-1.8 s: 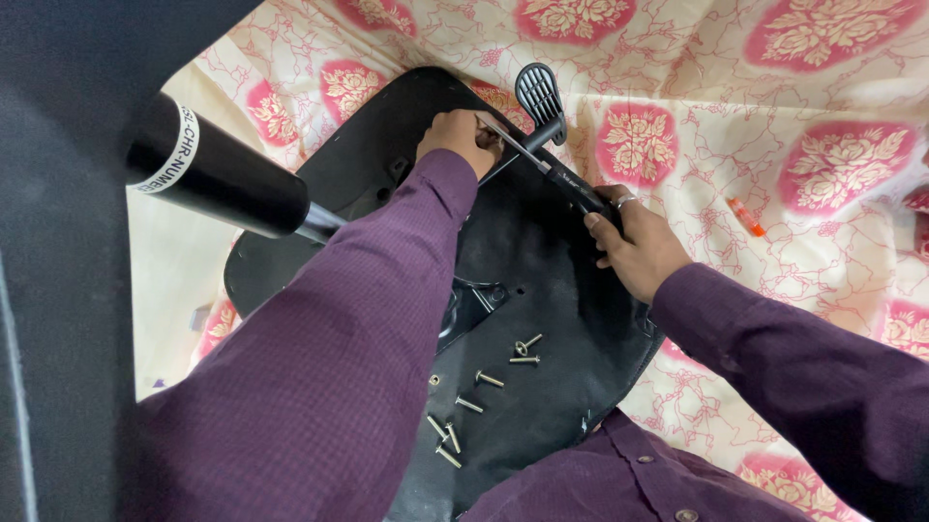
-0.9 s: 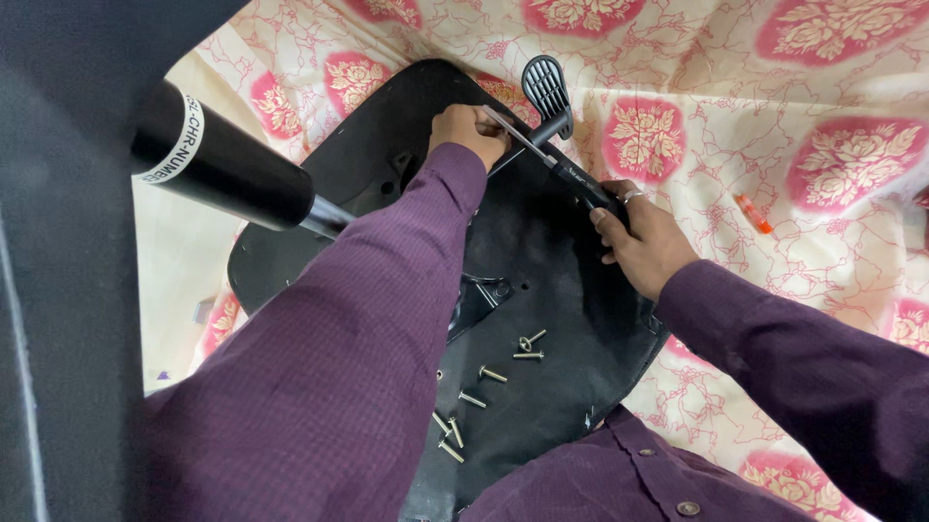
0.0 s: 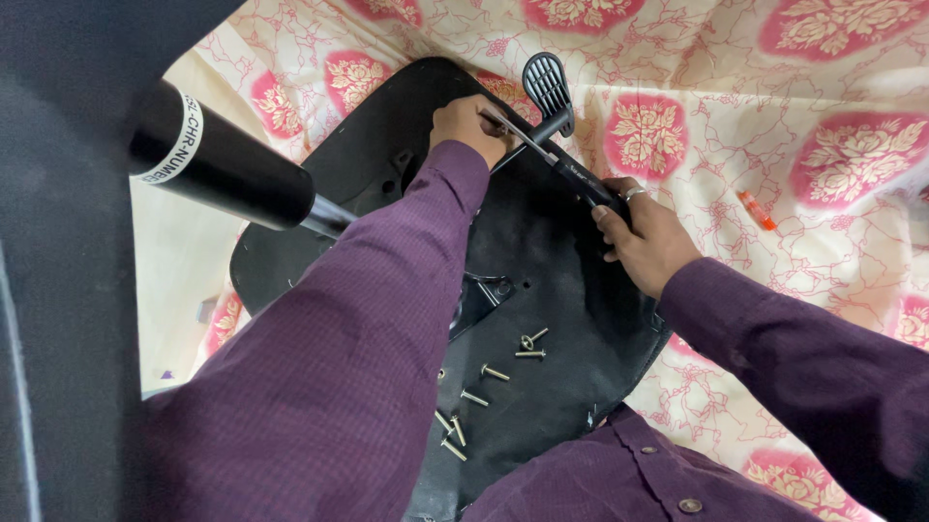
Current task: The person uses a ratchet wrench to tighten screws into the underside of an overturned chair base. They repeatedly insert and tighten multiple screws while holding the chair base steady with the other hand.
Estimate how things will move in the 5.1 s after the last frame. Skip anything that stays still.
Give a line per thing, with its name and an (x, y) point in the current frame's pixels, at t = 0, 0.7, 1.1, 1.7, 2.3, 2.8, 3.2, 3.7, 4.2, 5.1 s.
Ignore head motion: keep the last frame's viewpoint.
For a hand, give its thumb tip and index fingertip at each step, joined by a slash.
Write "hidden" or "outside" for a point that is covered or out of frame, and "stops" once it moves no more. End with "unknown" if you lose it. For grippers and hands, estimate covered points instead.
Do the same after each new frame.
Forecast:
black-handled screwdriver: (575, 173) (576, 173) (578, 174) (577, 176) (586, 178) (592, 170) stops
right hand: (599, 211)/(599, 192) (600, 210)/(601, 190) (600, 210)/(601, 191) (600, 212)/(601, 193) (614, 211)/(613, 194) stops

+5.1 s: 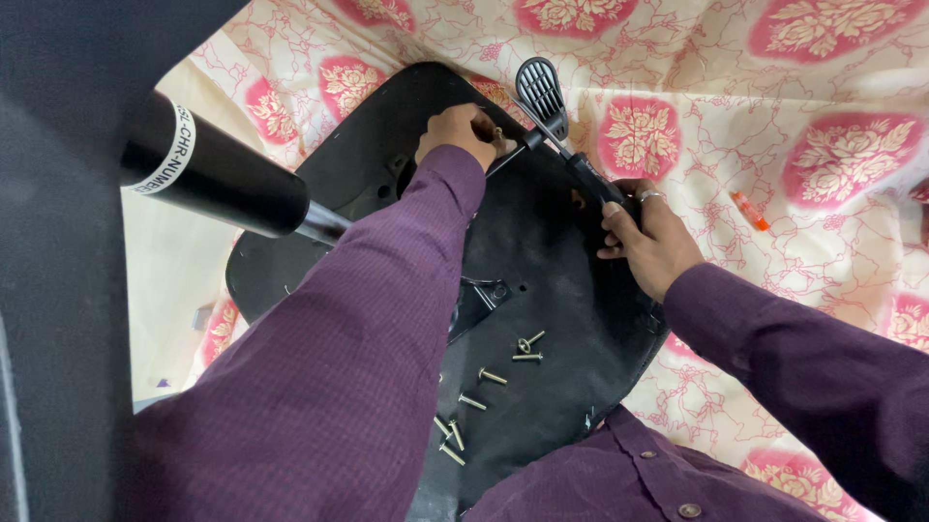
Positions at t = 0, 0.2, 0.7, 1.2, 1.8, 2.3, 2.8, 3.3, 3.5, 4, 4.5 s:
left hand: (506, 147)/(493, 134) (506, 137)/(501, 126) (506, 136)/(498, 126) (508, 138)/(499, 124) (505, 143)/(505, 125) (510, 137)/(503, 128) (515, 126)/(489, 123) (510, 132)/(493, 125) (512, 136)/(493, 124) (506, 139)/(499, 125) (503, 136)/(496, 120)

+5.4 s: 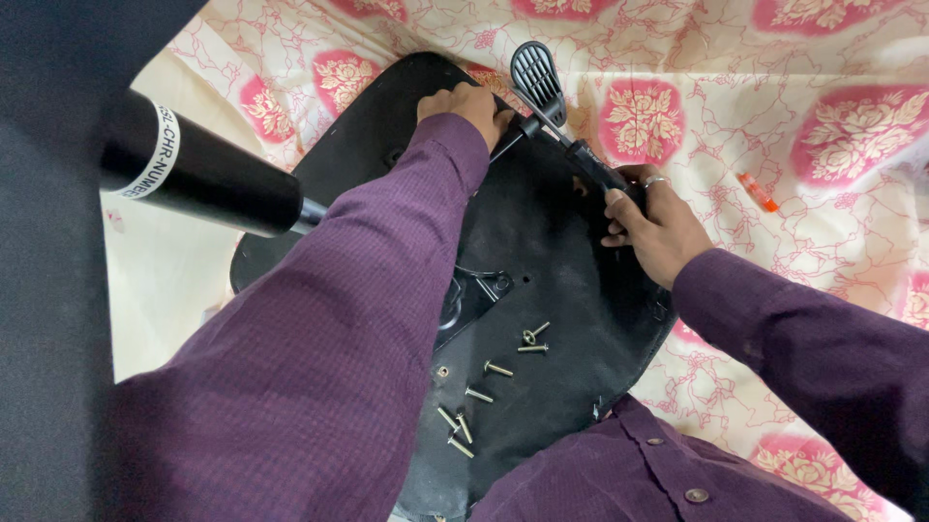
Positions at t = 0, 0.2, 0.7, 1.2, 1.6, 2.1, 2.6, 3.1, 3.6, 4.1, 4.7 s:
left hand: (510, 115)/(481, 114) (502, 125)/(490, 108) (506, 122)/(486, 117) (502, 123)/(493, 114) (497, 121)/(500, 111) (496, 121)/(494, 115) (506, 124)/(485, 112) (502, 126)/(500, 115) (501, 124)/(492, 107) stops

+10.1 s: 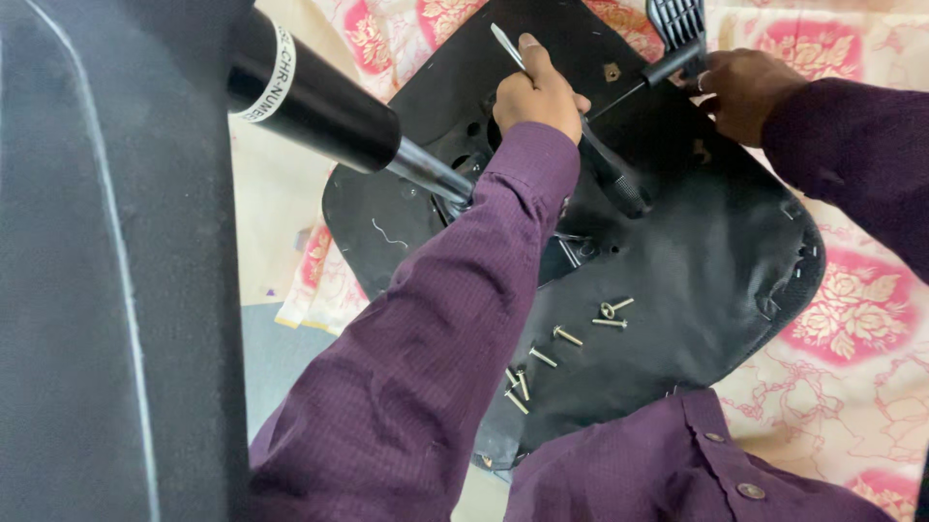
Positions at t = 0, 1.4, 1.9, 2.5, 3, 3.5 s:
black-handled screwdriver: (584, 138) (558, 209) (597, 250) (646, 211) (646, 222) (687, 252)
left hand: (526, 34)/(569, 99) (520, 88)/(551, 152) (558, 121)/(593, 185) (559, 173)/(596, 180) (608, 178)/(594, 198) (708, 214)/(661, 84)
right hand: (717, 103)/(694, 89) (633, 247)/(624, 229) (650, 283)/(632, 264) (737, 232)/(723, 209) (710, 249)/(716, 218) (723, 232)/(765, 102)

